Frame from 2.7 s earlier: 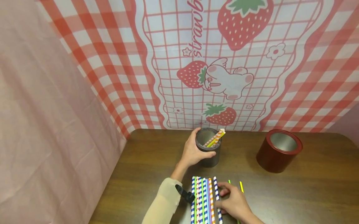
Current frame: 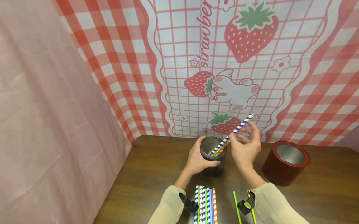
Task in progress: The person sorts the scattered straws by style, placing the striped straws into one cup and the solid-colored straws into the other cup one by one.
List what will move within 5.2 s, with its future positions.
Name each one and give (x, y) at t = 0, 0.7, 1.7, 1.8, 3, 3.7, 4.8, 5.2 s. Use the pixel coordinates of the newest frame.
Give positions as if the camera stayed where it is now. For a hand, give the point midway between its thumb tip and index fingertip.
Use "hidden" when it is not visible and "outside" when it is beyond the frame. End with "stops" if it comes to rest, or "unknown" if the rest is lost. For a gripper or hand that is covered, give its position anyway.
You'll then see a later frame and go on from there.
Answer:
navy and white striped straw: (231, 135) (222, 149) stops
orange and white striped straw: (215, 206) (215, 206) (215, 206) (215, 206) (216, 211) (218, 211) (235, 174) (241, 146)
right hand: (243, 127) (239, 135) (232, 171) (230, 176) (219, 202) (219, 203) (240, 159) (249, 136)

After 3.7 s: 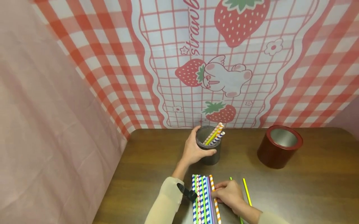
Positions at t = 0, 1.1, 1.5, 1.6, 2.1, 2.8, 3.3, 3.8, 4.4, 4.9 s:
orange and white striped straw: (215, 200) (231, 163) (235, 135) (235, 128) (226, 122) (222, 127) (216, 136) stops
right hand: (216, 191) (235, 148) (243, 124) (244, 118) (235, 113) (228, 121) (227, 124) (228, 126) (222, 146) (209, 175)

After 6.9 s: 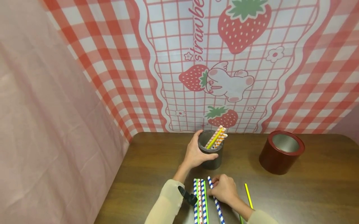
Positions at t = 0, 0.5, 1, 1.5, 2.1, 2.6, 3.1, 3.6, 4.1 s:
blue and white striped straw: (216, 200) (222, 195) (237, 182) (231, 148) (232, 126) (227, 133) (223, 136) (218, 139) (219, 138)
right hand: (214, 187) (218, 178) (234, 156) (237, 126) (246, 113) (239, 125) (231, 131) (227, 132) (227, 142)

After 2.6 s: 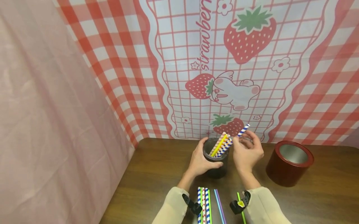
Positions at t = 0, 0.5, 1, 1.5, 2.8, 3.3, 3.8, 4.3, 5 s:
blue and white striped straw: (232, 141) (228, 143) (223, 146) stops
blue and white striped straw: (207, 206) (207, 206) (207, 206) (207, 206) (207, 211) (213, 212) (218, 206) (231, 199) (241, 155)
right hand: (244, 133) (237, 138) (232, 139) (232, 150) (208, 196) (209, 196) (215, 188) (232, 175) (252, 136)

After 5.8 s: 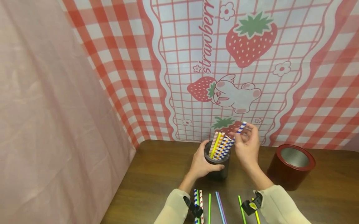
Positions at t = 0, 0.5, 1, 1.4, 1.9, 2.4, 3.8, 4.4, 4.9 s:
blue and white striped straw: (233, 141) (225, 144) (223, 148) stops
white straw with red dots: (201, 207) (201, 207) (201, 207) (201, 207) (201, 207) (202, 210) (226, 200) (242, 171) (243, 137)
right hand: (242, 129) (234, 135) (237, 143) (232, 164) (208, 191) (205, 195) (232, 174) (252, 148) (259, 122)

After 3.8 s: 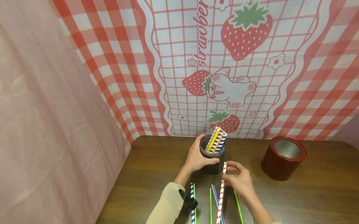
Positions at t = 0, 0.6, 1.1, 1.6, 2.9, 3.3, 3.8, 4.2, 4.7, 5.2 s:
white straw with red dots: (222, 194) (237, 165) (239, 131) (216, 128) (212, 139) stops
right hand: (227, 168) (247, 142) (254, 116) (224, 112) (221, 119) (222, 134) (215, 167) (197, 186) (193, 190) (199, 190)

